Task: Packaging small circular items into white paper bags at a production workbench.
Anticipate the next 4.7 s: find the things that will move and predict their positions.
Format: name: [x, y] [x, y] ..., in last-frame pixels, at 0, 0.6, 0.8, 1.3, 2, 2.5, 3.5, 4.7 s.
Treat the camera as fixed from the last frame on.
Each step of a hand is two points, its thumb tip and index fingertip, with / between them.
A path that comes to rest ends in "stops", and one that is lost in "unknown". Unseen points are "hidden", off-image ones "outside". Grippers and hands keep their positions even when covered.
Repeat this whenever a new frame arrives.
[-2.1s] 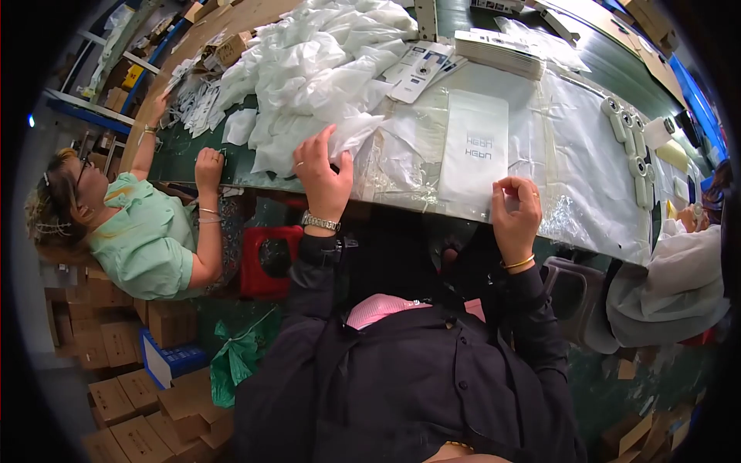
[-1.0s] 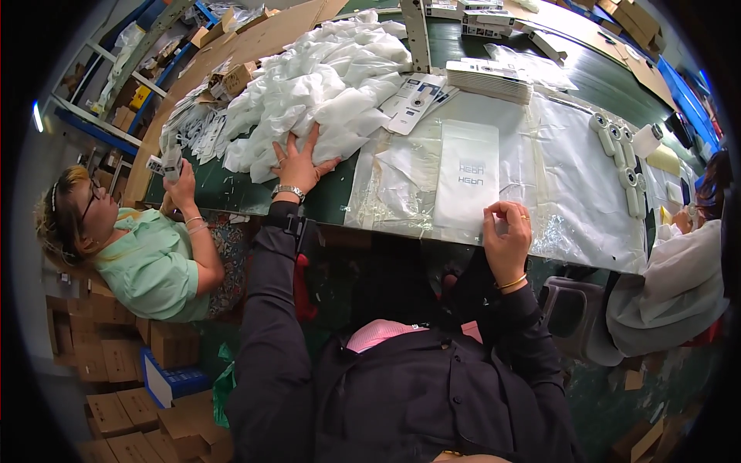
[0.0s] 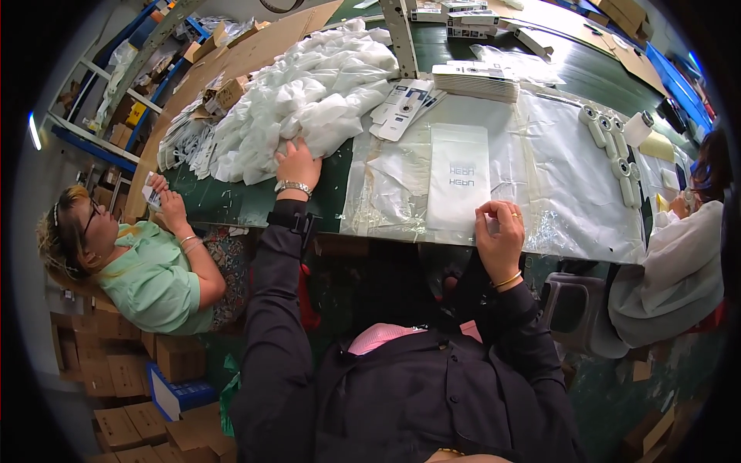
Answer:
pile of white bagged items: [303, 100] [327, 117] stops
white handheld mini fan: [624, 182] [624, 182] [624, 182] [622, 173] [571, 194] [534, 206] [527, 219] [531, 222]
white handheld mini fan: [634, 183] [634, 183] [634, 183] [635, 172] [583, 183] [549, 184] stops
left hand: [321, 158]/[299, 136] [385, 187]/[373, 161] [380, 186]/[373, 167] [383, 186]/[381, 173] [388, 187]/[388, 183] [402, 187]/[400, 182] [429, 211]/[430, 203] [420, 207]/[421, 201]
right hand: [481, 211]/[486, 211] [489, 209]/[494, 208] [510, 201]/[513, 200] [617, 175]/[630, 175] [570, 210]/[582, 200] [535, 216]/[546, 195] [513, 232]/[532, 210] [513, 249]/[507, 246]

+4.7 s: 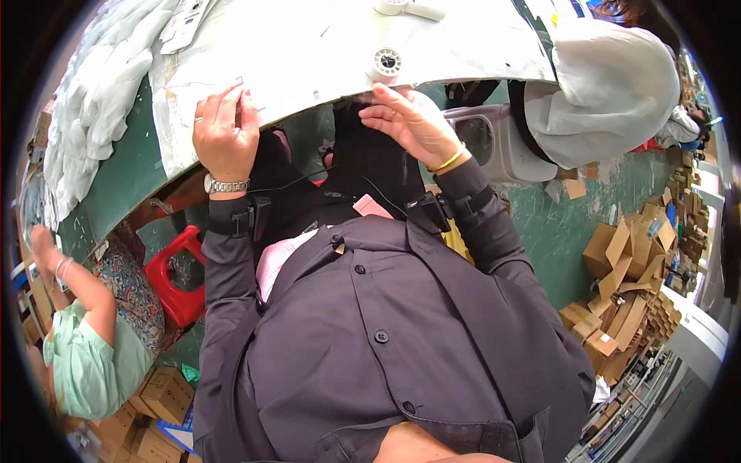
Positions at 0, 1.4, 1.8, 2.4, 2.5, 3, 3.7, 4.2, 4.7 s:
right hand: [380, 92]/[371, 92] [475, 207]/[478, 211] [493, 211]/[491, 215] [509, 104]/[517, 100] [500, 76]/[516, 70] [452, 90]/[450, 78] [484, 219]/[488, 225] [497, 193]/[494, 196] [493, 171]/[484, 172]

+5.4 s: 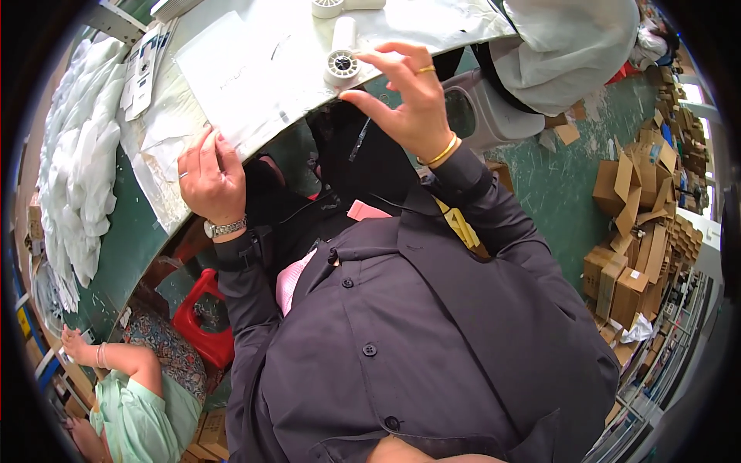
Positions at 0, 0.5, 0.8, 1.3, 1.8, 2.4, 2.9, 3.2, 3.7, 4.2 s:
white handheld mini fan: [343, 54] [369, 31] stops
thin clear plastic strip: [360, 139] [360, 139] [360, 139] [360, 138] [383, 125] [351, 161] [314, 155] [316, 148] [287, 168] [320, 175]
left hand: [219, 137]/[216, 130] [221, 137]/[217, 135] [221, 138]/[217, 135] [219, 137]/[216, 134] [219, 138]/[216, 134] [281, 157]/[286, 151] [298, 139]/[309, 143] [310, 145]/[320, 154] [311, 168]/[317, 167] [271, 184]/[272, 174]
right hand: [352, 88]/[363, 57] [335, 79]/[331, 54] [342, 110]/[331, 99] [380, 128]/[370, 116] [392, 103]/[382, 97] [349, 157]/[344, 156] [318, 127]/[310, 127] [322, 136]/[311, 136] [287, 151]/[278, 156] [317, 140]/[307, 146]

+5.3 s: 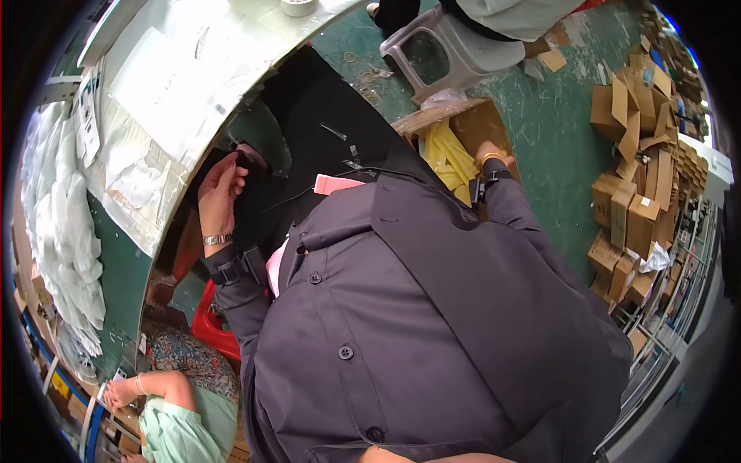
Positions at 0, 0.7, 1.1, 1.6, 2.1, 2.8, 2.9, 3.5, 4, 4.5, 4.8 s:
white handheld mini fan: [299, 6] [299, 6] [299, 6] [299, 6] [299, 6] [299, 6] [299, 6] [299, 6] outside [220, 101] [224, 102]
left hand: [231, 164]/[237, 153] [226, 166]/[233, 163] [226, 165]/[232, 172] [229, 164]/[236, 171] [228, 166]/[235, 171] [244, 185]/[251, 181] [249, 188]/[255, 187] [264, 176]/[266, 182] [206, 165]/[205, 167] [201, 130]/[194, 123] [192, 125]/[187, 127]
right hand: [476, 166]/[485, 161] [431, 70]/[435, 77] [330, 130]/[339, 119] [315, 152]/[319, 143] [457, 90]/[452, 89] [427, 25]/[405, 15] [423, 24]/[401, 10] [370, 16]/outside [300, 12]/outside [252, 120]/[235, 75] [253, 122]/[237, 82]

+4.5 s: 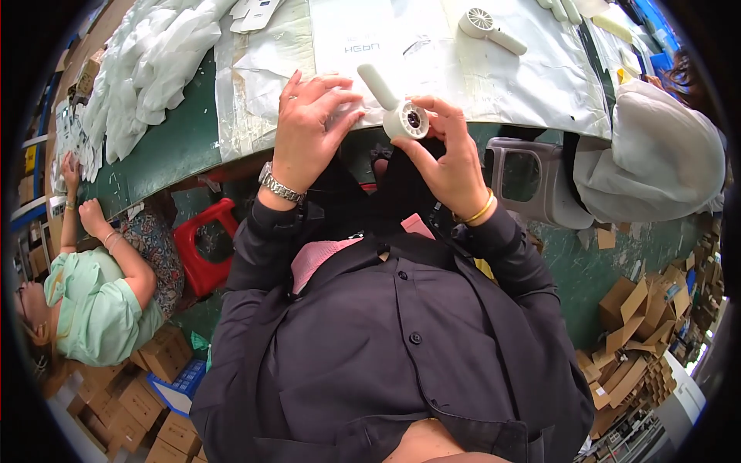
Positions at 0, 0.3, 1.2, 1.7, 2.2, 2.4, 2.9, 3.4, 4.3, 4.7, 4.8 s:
white handheld mini fan: [394, 105] [394, 108] [407, 104] [393, 110] [397, 108] [398, 109] [390, 133] [382, 133] [370, 114] [363, 110] [364, 102]
translucent white bag with logo: [357, 49] [357, 49] [359, 53] [357, 53] [357, 54] [358, 54] [356, 54] [355, 55] [328, 84] [327, 81] [335, 75]
left hand: [357, 109]/[356, 98] [350, 96]/[345, 93] [361, 105]/[356, 101] [359, 98]/[352, 96] [356, 99]/[349, 97] [360, 103]/[352, 100] [353, 94]/[346, 92] [362, 106]/[354, 98] [363, 140]/[368, 148] [358, 140]/[367, 145] [356, 140]/[366, 142]
right hand: [402, 142]/[423, 102] [399, 143]/[419, 106] [405, 141]/[434, 110] [396, 145]/[423, 116] [396, 143]/[425, 116] [399, 142]/[425, 117] [394, 169]/[419, 135] [376, 167]/[398, 129] [390, 143]/[379, 113] [370, 140]/[373, 105] [366, 136]/[378, 101]

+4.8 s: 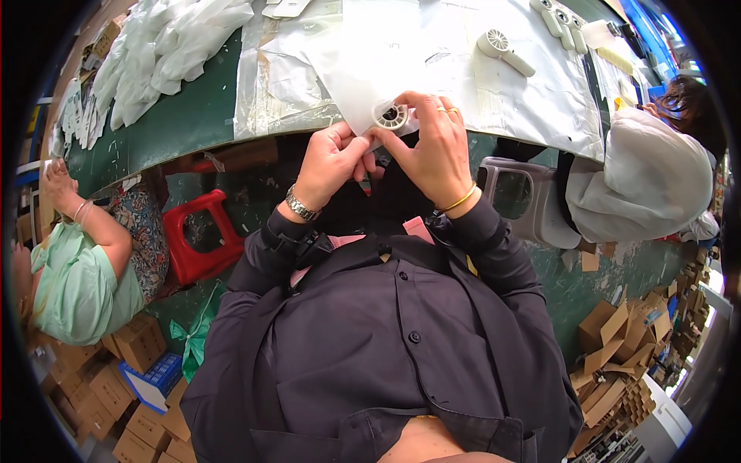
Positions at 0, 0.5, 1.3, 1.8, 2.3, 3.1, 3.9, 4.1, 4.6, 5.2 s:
white handheld mini fan: [381, 102] [377, 63] [380, 67] [379, 71] [372, 75] [375, 86] [375, 78] stops
translucent white bag with logo: [357, 72] [367, 69] [373, 81] [373, 84] [366, 86] [364, 91] [367, 82] stops
left hand: [369, 136]/[377, 140] [364, 133]/[369, 140] [351, 127]/[357, 148] [347, 134]/[348, 150] [339, 147]/[354, 158] [308, 131]/[326, 148] [326, 118]/[332, 144] [333, 126]/[337, 147] [339, 125]/[341, 145] [339, 125]/[341, 143]
right hand: [380, 133]/[397, 101] [399, 96]/[410, 91] [407, 143]/[413, 130] [396, 146]/[407, 150] [399, 142]/[396, 151] [399, 156]/[401, 157] [339, 152]/[342, 141] [339, 152]/[345, 140] [347, 153]/[355, 142] [349, 153]/[356, 141]

